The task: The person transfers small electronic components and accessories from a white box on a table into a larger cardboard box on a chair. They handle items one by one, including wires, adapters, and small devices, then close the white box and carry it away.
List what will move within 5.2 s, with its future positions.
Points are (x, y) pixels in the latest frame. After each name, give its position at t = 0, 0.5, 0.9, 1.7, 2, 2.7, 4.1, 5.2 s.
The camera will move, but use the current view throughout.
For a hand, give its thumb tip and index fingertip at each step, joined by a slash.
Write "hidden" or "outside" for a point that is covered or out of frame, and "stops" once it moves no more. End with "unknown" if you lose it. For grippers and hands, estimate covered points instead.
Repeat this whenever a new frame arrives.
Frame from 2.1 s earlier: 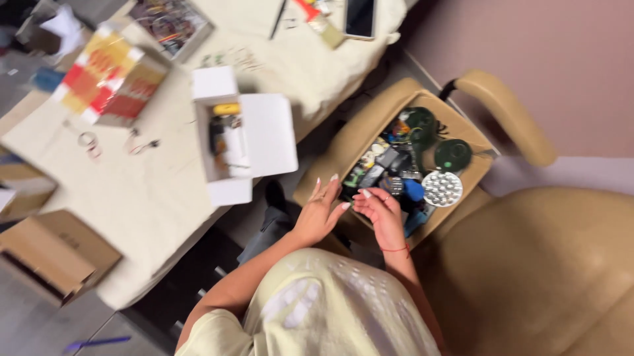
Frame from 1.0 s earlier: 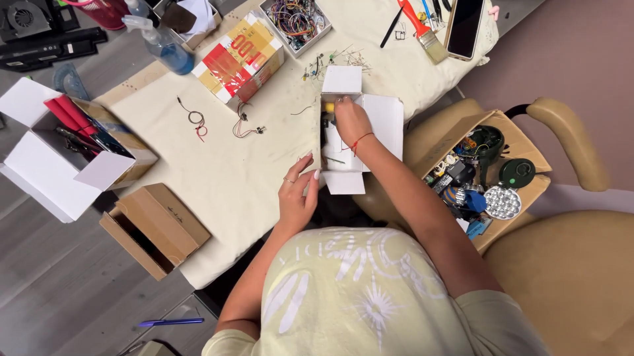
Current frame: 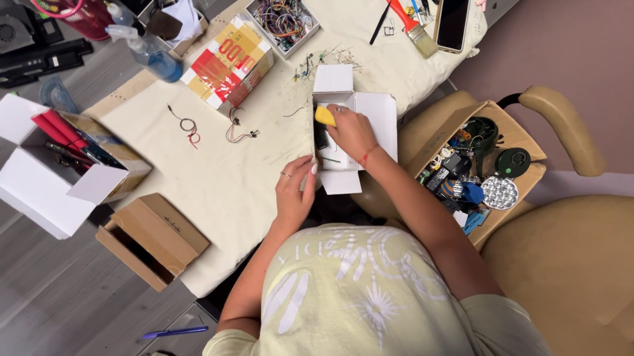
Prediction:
yellow plastic casing: (325, 117) (379, 161) (444, 201) (544, 235) (551, 231) (556, 168) hidden (501, 137)
left hand: (313, 169)/(315, 165) (370, 170)/(371, 149) (430, 204)/(437, 189) (532, 234)/(542, 224) (543, 231)/(551, 223) (550, 168)/(558, 159) (496, 141)/(500, 136) (377, 160)/(380, 153)
right hand: (331, 127)/(332, 113) (386, 170)/(387, 158) (438, 212)/(449, 200) (547, 242)/(542, 235) (555, 239)/(550, 232) (555, 173)/(557, 169) (500, 141)/(496, 139) (416, 179)/(409, 174)

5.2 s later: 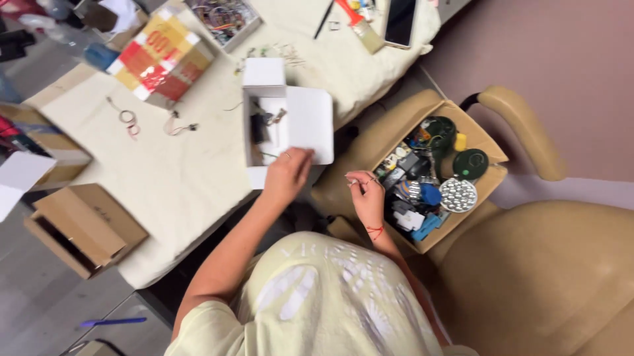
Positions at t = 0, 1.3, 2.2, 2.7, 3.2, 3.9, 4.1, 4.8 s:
flat black bar with white label: (257, 129) (273, 140) (345, 181) (445, 211) (417, 191) (397, 182) (399, 182) hidden
left hand: (309, 160)/(312, 154) (258, 150)/(259, 136) (333, 179)/(332, 165) (375, 185)/(375, 177) (390, 195)/(390, 191) (381, 198)/(380, 195) (375, 196)/(373, 193) (318, 158)/(321, 154)
right hand: (355, 182)/(348, 176) (311, 162)/(302, 153) (360, 185)/(362, 182) (458, 219)/(459, 220) (422, 189)/(424, 189) (395, 181)/(398, 182) (398, 181)/(400, 182) (389, 191)/(391, 191)

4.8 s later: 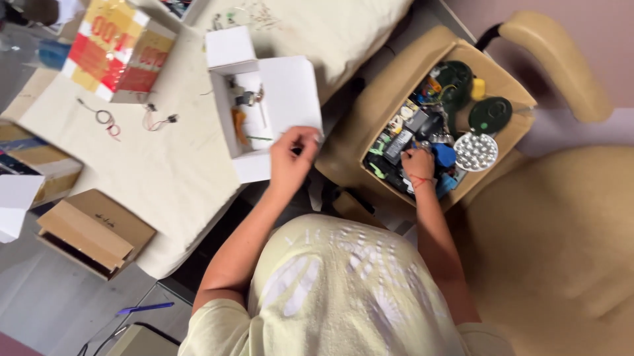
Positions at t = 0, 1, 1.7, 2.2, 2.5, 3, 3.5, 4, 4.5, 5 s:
small black and silver block: hidden hidden (241, 81) (275, 88) (282, 106) (363, 129) (426, 183) (431, 187) (433, 169) hidden
left hand: (311, 137)/(314, 133) (248, 108)/(256, 97) (248, 91)/(238, 72) (280, 104)/(271, 83) (284, 116)/(282, 96) (363, 139)/(365, 122) (428, 194)/(431, 178) (420, 201)/(423, 190) (399, 200)/(400, 197) (396, 197)/(396, 193)
right hand: (402, 151)/(404, 151) outside outside outside outside (427, 38)/(426, 38) (430, 183)/(428, 172) (426, 190)/(436, 179) (428, 173)/(435, 165) (430, 169)/(430, 163)

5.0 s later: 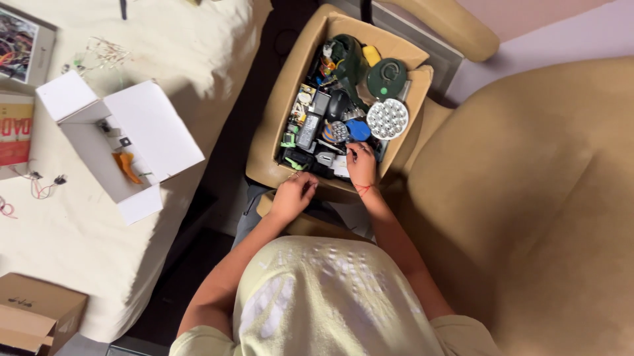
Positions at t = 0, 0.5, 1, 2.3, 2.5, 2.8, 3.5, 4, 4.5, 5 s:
small metallic connector strip: (133, 128) (133, 128) (133, 128) (134, 138) (125, 143) (193, 138) (323, 137) hidden hidden hidden
left hand: (315, 188)/(315, 184) (243, 171)/(248, 169) (155, 159)/(151, 142) (130, 150)/(127, 138) (124, 151)/(120, 139) (188, 144)/(191, 135) (325, 141)/(324, 134) (340, 129)/(334, 126) (339, 129)/(332, 129) (321, 158)/(318, 157)
right hand: (350, 150)/(346, 144) (282, 76)/(284, 54) (233, 6)/outside (225, 6)/outside (228, 8)/outside (233, 14)/outside (324, 55)/(329, 32) (396, 161)/(392, 157) (380, 181)/(376, 179) (355, 175)/(350, 173)

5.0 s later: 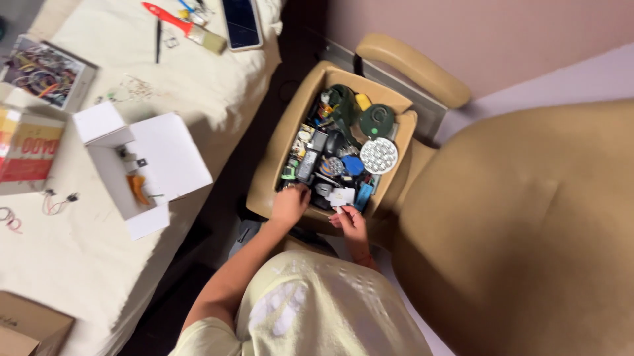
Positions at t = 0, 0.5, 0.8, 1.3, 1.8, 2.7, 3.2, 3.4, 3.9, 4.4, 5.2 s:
small white cardboard box: (129, 173) (129, 173) (129, 174) (144, 176) (157, 175) (126, 178) stops
small silver metal plate: hidden hidden hidden hidden hidden (110, 190) (176, 192) (222, 194) (303, 213) (345, 212) (342, 185)
left hand: (309, 194)/(306, 193) (227, 199)/(227, 195) (164, 218)/(164, 212) (147, 230)/(101, 194) (160, 228)/(112, 194) (109, 196)/(100, 186) (161, 196)/(166, 193) (203, 193)/(209, 189) (297, 213)/(297, 205) (322, 212)/(322, 208) (309, 212)/(309, 209)
right hand: (340, 210)/(336, 209) (280, 191)/(276, 190) (217, 172)/(213, 170) (139, 165)/(133, 153) (155, 162)/(154, 150) (118, 195)/(117, 185) (195, 192)/(192, 183) (236, 196)/(239, 185) (306, 218)/(308, 208) (347, 213)/(349, 208) (343, 186)/(343, 182)

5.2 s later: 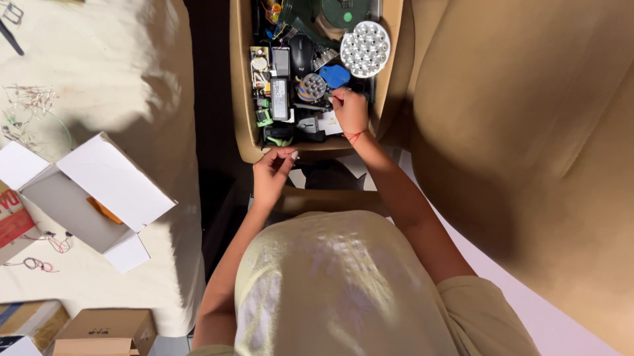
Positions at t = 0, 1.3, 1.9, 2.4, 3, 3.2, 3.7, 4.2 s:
small white cardboard box: (81, 204) (78, 203) (91, 198) (90, 196) (87, 193) (85, 195) (82, 200) (33, 232)
tiny black component: (69, 171) (69, 171) hidden hidden hidden hidden (81, 177) (70, 231)
left hand: (296, 155)/(295, 151) (109, 235)/(88, 232) (148, 232)/(77, 220) (149, 227)/(81, 218) (148, 224)/(80, 216) (149, 226)/(79, 217) (140, 227)/(75, 219) (93, 235)/(66, 231)
right hand: (332, 97)/(330, 92) (120, 179)/(100, 169) (104, 156)/(98, 138) (109, 156)/(105, 149) (88, 170)/(80, 154) (94, 164)/(84, 153) (83, 182)/(85, 176) (80, 230)/(71, 235)

